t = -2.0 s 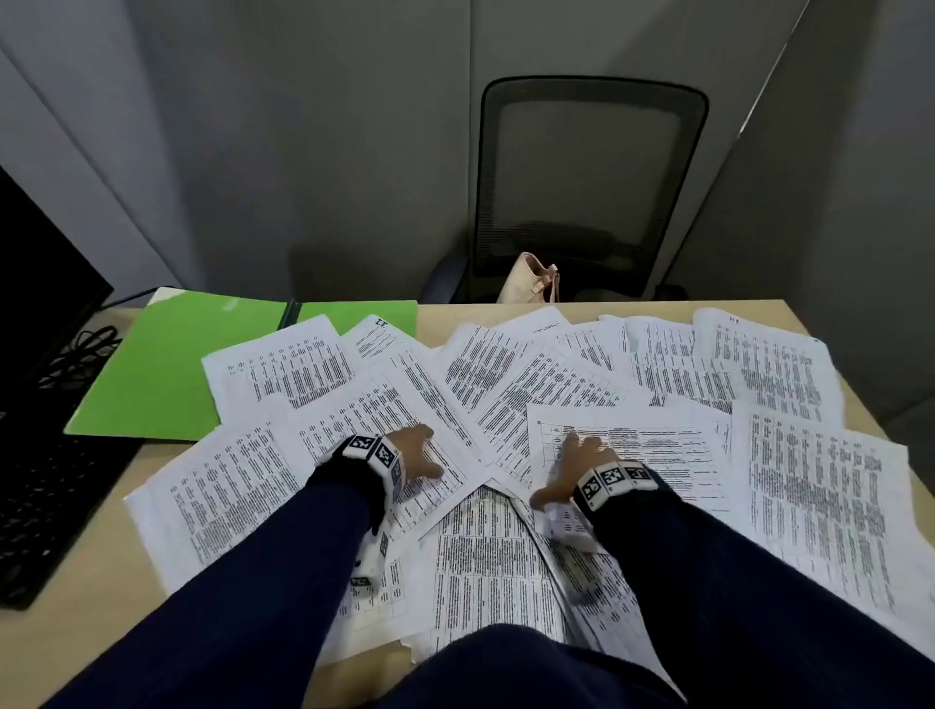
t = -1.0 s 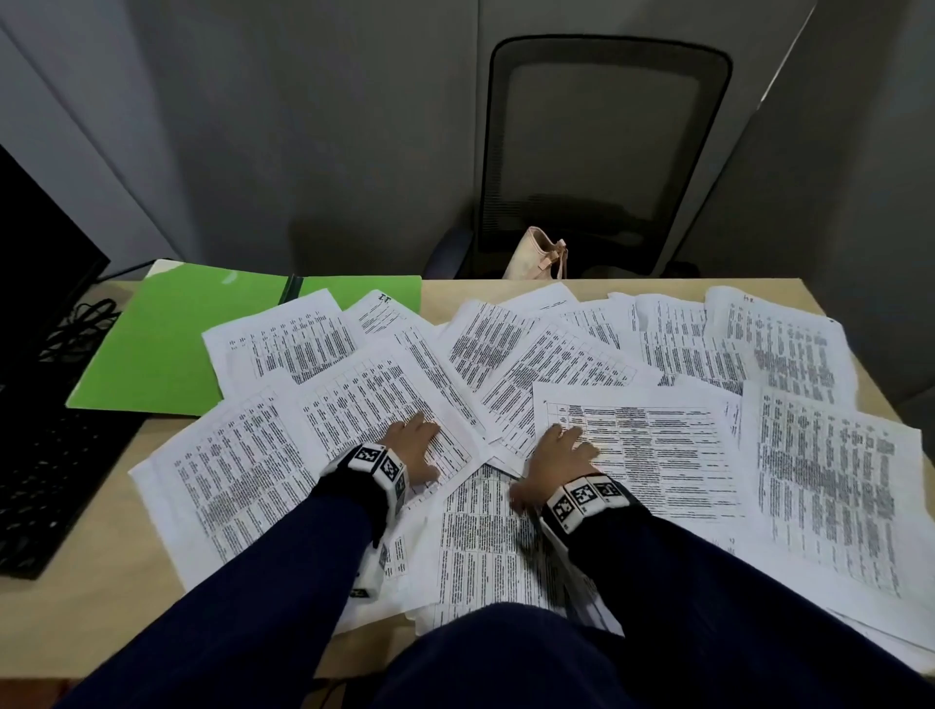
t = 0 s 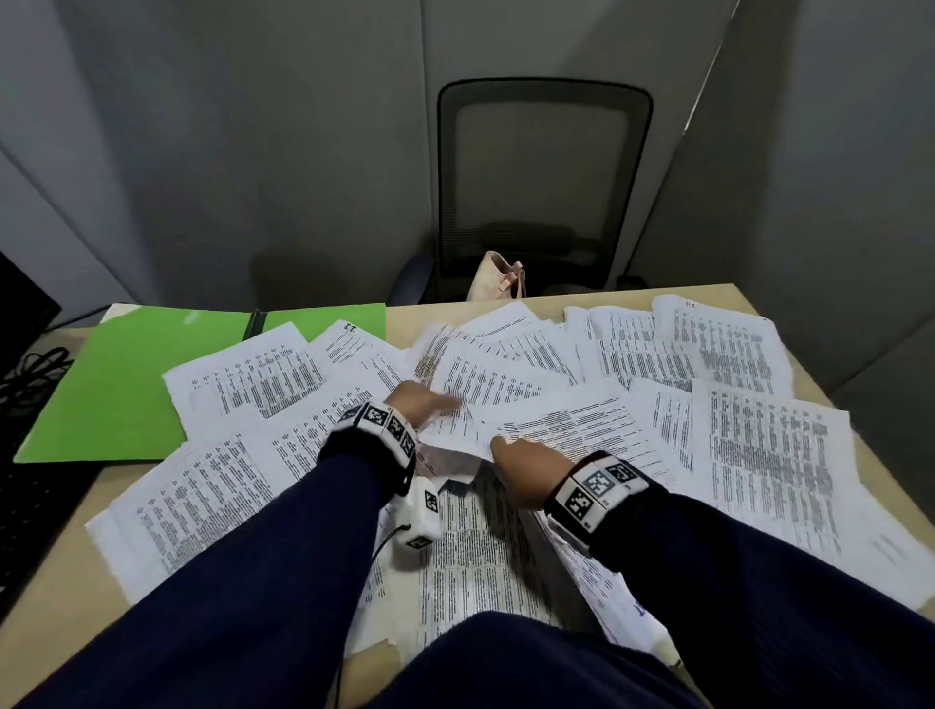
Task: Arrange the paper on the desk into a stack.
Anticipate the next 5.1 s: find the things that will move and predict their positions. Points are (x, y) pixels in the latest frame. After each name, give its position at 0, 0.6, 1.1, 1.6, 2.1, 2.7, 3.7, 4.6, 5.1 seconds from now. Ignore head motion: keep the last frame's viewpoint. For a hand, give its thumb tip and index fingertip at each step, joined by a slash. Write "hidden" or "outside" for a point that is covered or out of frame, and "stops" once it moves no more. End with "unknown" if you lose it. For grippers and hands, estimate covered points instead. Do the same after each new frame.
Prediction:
printed paper sheet: (489, 392) (425, 422) (404, 428) (434, 446) (412, 445) hidden hidden hidden hidden
printed paper sheet: (577, 436) (581, 445) (575, 448) (527, 472) (480, 470) hidden hidden hidden hidden
stack of printed papers: hidden hidden hidden hidden hidden (446, 483) (393, 490) (407, 453) (406, 461)
left hand: (464, 392)/(446, 408) (374, 453)/(367, 437) (340, 470)/(333, 454) (386, 493)/(384, 442) (420, 414)/(411, 428) (403, 464)/(385, 437) (361, 473)/(353, 464) (347, 396)/(350, 405) (340, 418)/(308, 419)
right hand: (503, 479)/(503, 455) (483, 519)/(512, 487) (517, 530)/(526, 469) (538, 418)/(534, 408) (487, 417)/(496, 404) (500, 477)/(504, 469) (391, 458)/(432, 468) (461, 453)/(498, 439) (455, 470)/(480, 447)

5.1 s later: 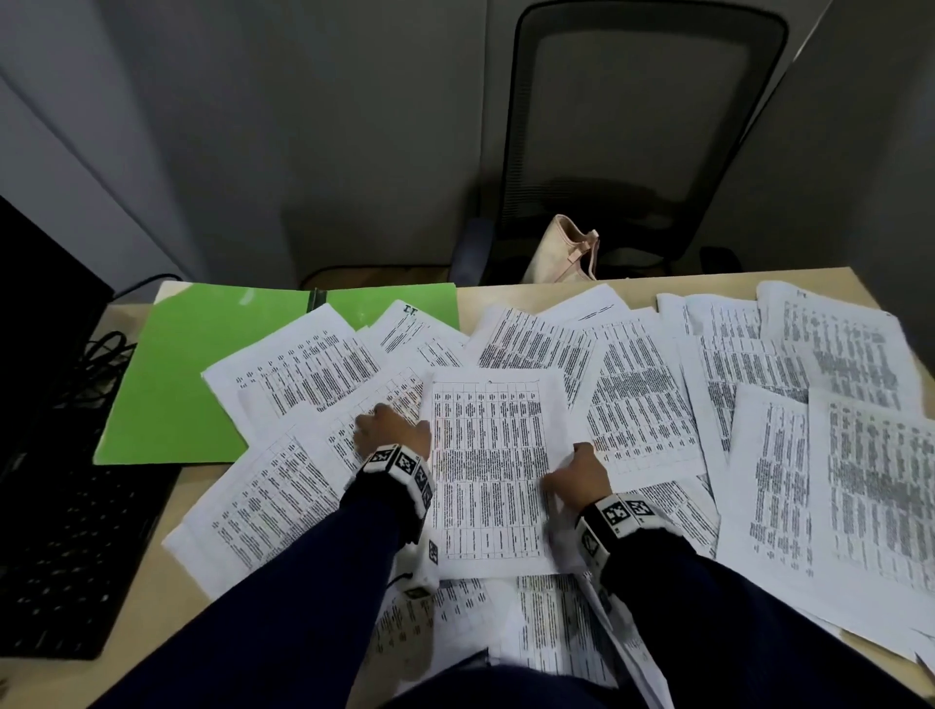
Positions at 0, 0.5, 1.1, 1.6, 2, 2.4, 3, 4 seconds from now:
printed paper sheet: (365, 424) (384, 428) (437, 314) (412, 314) (410, 323) (438, 299) (427, 283) hidden
printed paper sheet: (536, 346) (536, 346) (536, 346) (536, 346) (542, 329) (549, 307) (553, 304) hidden
left hand: (425, 424)/(388, 422) (360, 485)/(358, 492) (398, 263)/(419, 258) (372, 264)/(384, 258) (369, 266)/(381, 262) (403, 253)/(411, 251) (376, 244)/(402, 240) (430, 446)/(412, 450)
right hand: (550, 485)/(572, 458) (556, 484)/(585, 455) (547, 491)/(568, 462) (559, 386)/(609, 391) unknown

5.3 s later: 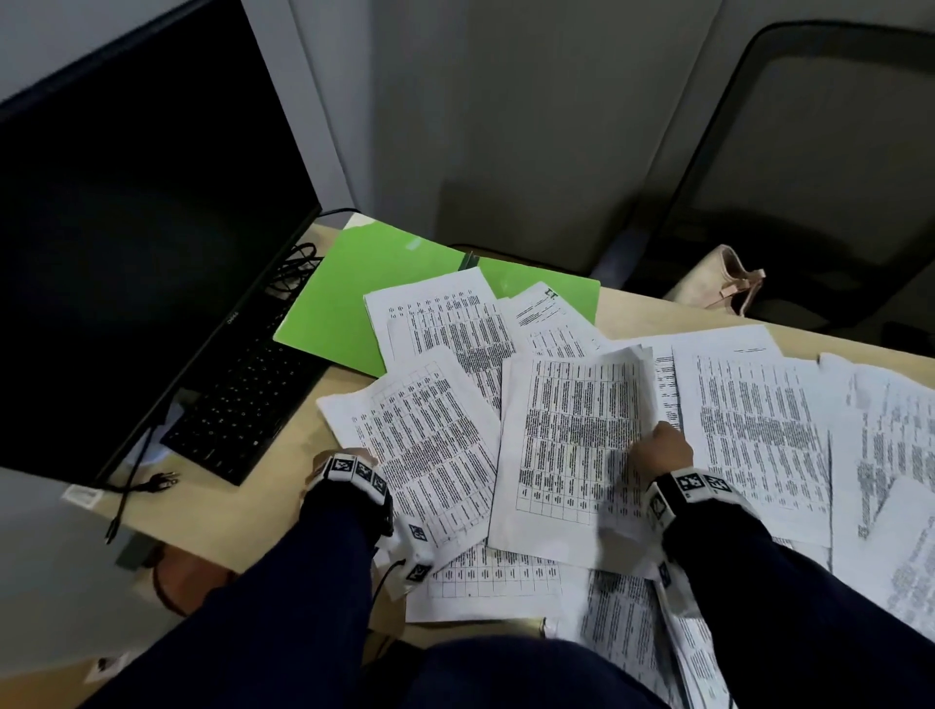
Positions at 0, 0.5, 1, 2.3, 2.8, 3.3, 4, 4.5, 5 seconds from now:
stack of printed papers: (577, 453) (583, 438) (582, 439) (590, 491) (568, 474) (563, 474) (628, 442) (645, 448) (629, 458)
printed paper sheet: hidden (459, 377) (457, 372) (584, 287) hidden hidden hidden hidden hidden
printed sheets with handwritten heading: (482, 577) (482, 577) (482, 577) (482, 577) (482, 577) (443, 473) (473, 401) (502, 425) (502, 420)
right hand: (649, 450)/(653, 443) (658, 435)/(662, 437) (652, 430)/(655, 433) (677, 419)/(638, 440) (607, 466)/(631, 469) (630, 455)/(643, 458) (704, 446)/(712, 428) (718, 448)/(726, 436) (702, 452)/(713, 444)

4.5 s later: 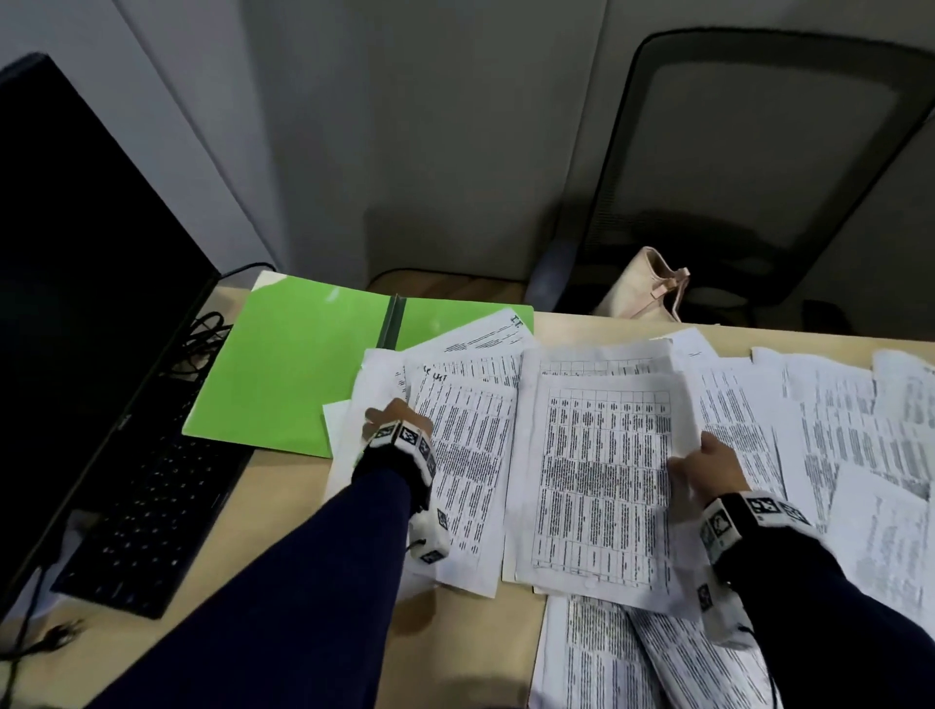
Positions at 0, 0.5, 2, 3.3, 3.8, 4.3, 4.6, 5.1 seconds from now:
stack of printed papers: (603, 475) (589, 487) (585, 481) (619, 475) (572, 509) (569, 521) (570, 523) (581, 518)
printed sheets with handwritten heading: (460, 468) (459, 453) (492, 361) (573, 551) hidden hidden hidden hidden
bunch of printed sheets: (373, 387) (373, 387) (373, 387) (373, 387) (414, 414) (431, 428) (409, 435) (434, 419)
left hand: (418, 426)/(402, 415) (440, 423)/(430, 422) (454, 352)/(452, 333) (494, 447)/(478, 419) (444, 440)/(400, 423) (414, 441)/(402, 430) (363, 404)/(356, 383) (432, 354)/(448, 307)
right hand: (673, 469)/(679, 453) (658, 475)/(668, 463) (649, 472)/(662, 472) (635, 472)/(660, 475) (631, 491)/(655, 479) (642, 485)/(653, 477) (646, 486)/(660, 480) (657, 470)/(668, 468)

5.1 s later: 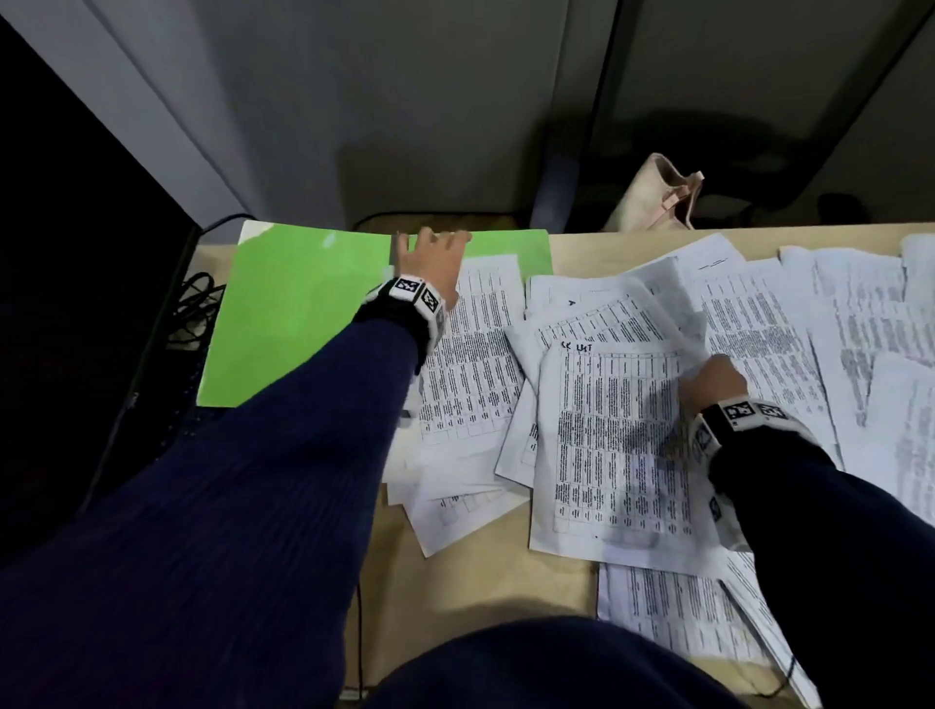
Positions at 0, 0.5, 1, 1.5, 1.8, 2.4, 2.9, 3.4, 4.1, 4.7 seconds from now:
stack of printed papers: (621, 439) (619, 438) (600, 450) (585, 531) (596, 431) (598, 418) (792, 411) (880, 436) (837, 443) (762, 438)
bunch of printed sheets: (465, 358) (453, 367) (476, 294) (602, 348) hidden hidden hidden hidden hidden hidden
printed paper sheet: (456, 512) (456, 512) (456, 512) (456, 512) (456, 512) (478, 476) (893, 453) outside outside outside
left hand: (452, 290)/(463, 237) (413, 374)/(392, 381) (426, 254)/(440, 244) (524, 346)/(510, 324) (531, 408)/(502, 398) (412, 412)/(397, 405) (567, 308)/(561, 288) (670, 267)/(653, 248) (624, 424)/(618, 413) (783, 210)/(803, 195)
right hand: (698, 382)/(707, 379) (688, 388)/(704, 381) (670, 408)/(682, 403) (735, 366)/(672, 401) (646, 420)/(678, 415) (670, 432)/(673, 414) (881, 437)/(884, 417) outside outside (867, 437)/(858, 436)

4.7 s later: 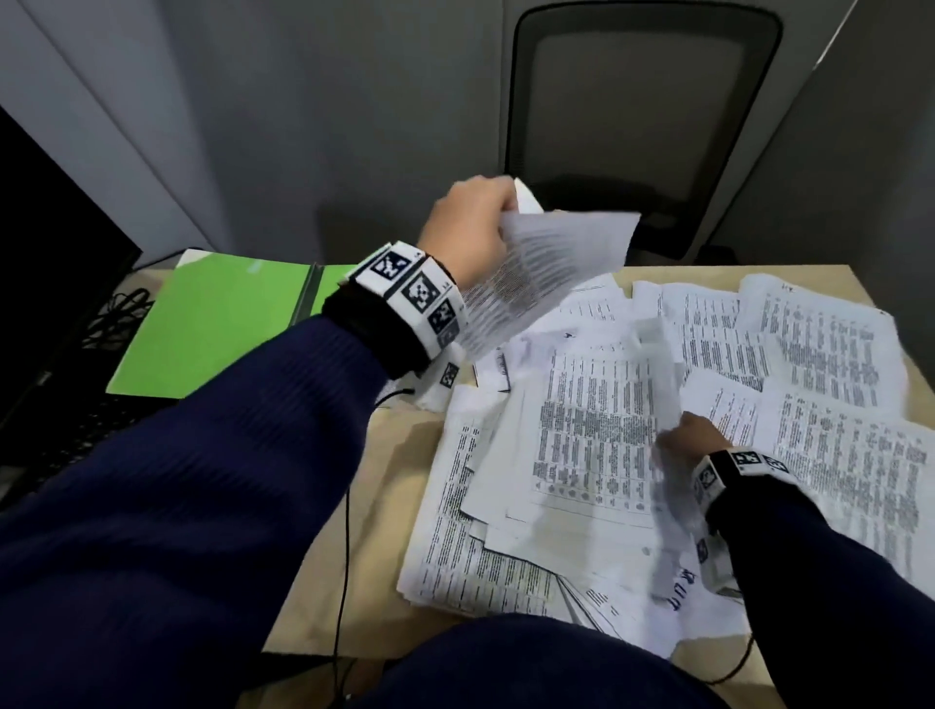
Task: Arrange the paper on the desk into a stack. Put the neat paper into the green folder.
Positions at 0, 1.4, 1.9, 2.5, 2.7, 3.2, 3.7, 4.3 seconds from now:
stack of printed papers: (592, 439) (597, 442) (602, 440) (624, 450) (617, 453) (607, 516) (598, 468) (600, 379)
bunch of printed sheets: (453, 526) (476, 500) (478, 496) (425, 373) (446, 292) (653, 330) hidden hidden
left hand: (486, 221)/(508, 213) (467, 431)/(442, 424) (442, 411)/(450, 388) (420, 262)/(416, 268) (433, 197)/(426, 206) (524, 209)/(535, 220) (517, 376)/(524, 375) (544, 340)/(526, 329)
right hand: (669, 435)/(670, 436) (693, 442)/(688, 436) (705, 446)/(693, 433) (724, 450)/(714, 443) (713, 449)/(699, 442) (699, 434)/(693, 440) (663, 418)/(678, 438) (682, 384)/(678, 356)

